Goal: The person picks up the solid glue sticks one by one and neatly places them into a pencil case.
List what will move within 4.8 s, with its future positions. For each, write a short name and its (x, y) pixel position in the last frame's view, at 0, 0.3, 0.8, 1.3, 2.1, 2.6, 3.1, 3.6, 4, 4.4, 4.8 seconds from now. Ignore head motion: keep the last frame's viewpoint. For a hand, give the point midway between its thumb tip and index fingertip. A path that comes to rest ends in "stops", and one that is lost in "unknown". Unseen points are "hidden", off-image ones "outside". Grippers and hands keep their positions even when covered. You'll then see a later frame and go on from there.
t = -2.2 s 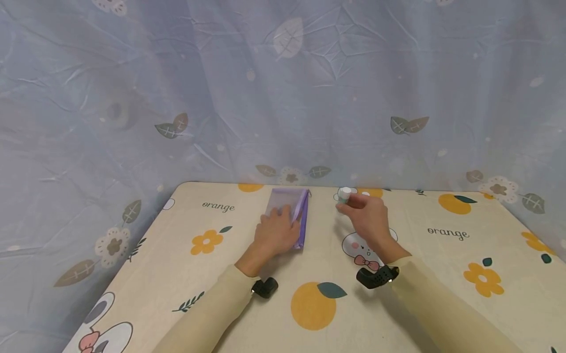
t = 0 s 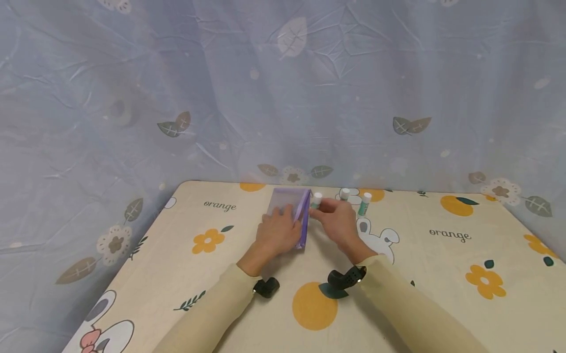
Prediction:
green glue stick with white cap: (315, 205) (310, 206) (309, 207) (308, 209) (307, 214) (304, 214) hidden hidden hidden hidden hidden
right hand: (311, 205) (307, 205) (304, 205) (303, 208) (300, 216) (299, 215) (300, 214) (303, 211) (306, 202) (309, 196) (313, 192)

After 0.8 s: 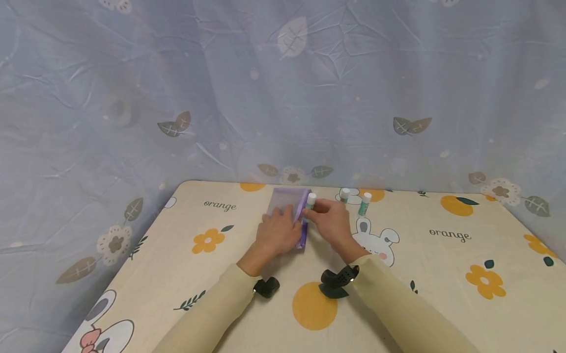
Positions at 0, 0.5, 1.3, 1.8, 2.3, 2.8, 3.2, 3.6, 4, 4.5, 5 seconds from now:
right hand: (304, 205) (303, 208) (300, 216) (300, 215) (300, 213) (303, 211) (306, 202) (309, 196) (313, 193) (321, 186) (338, 178)

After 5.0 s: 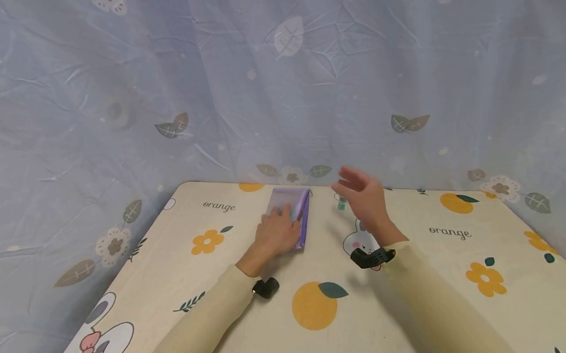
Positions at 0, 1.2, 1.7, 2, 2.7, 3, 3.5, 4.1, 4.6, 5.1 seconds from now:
right hand: (337, 177) (377, 170) (378, 172) (373, 176) (365, 187) (362, 190) (360, 196) stops

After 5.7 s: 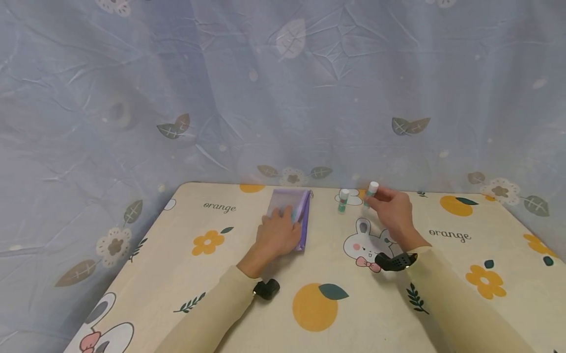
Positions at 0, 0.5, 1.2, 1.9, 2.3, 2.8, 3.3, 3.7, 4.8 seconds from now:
green glue stick with white cap: (371, 194) (371, 186) (372, 182) (363, 182) (352, 184) (340, 187) (332, 189) (325, 189) (312, 192)
right hand: (368, 192) (366, 186) (365, 180) (357, 180) (347, 181) (334, 184) (326, 186) (320, 187) (307, 189)

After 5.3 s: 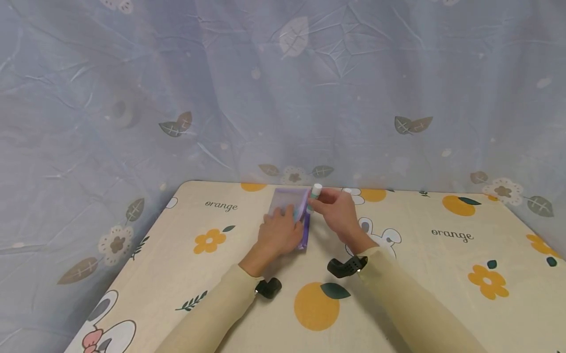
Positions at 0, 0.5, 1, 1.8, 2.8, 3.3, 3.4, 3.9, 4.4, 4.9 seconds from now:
green glue stick with white cap: (313, 198) (312, 207) (310, 213) (310, 213) (306, 211) hidden hidden hidden (303, 217) (302, 218)
right hand: (309, 195) (309, 206) (306, 211) (305, 211) (304, 211) (301, 211) (300, 211) (301, 210) stops

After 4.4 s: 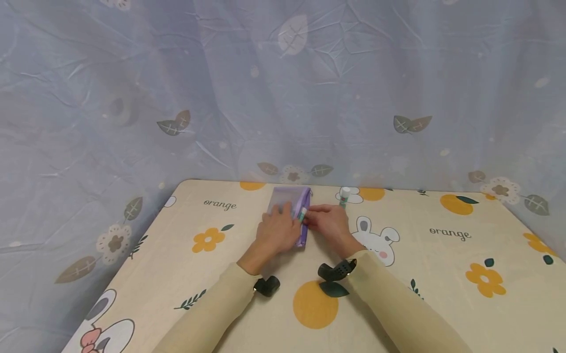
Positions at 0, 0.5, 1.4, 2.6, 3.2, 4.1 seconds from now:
right hand: (305, 210) (304, 211) (313, 202) (318, 187) (330, 181) (352, 174)

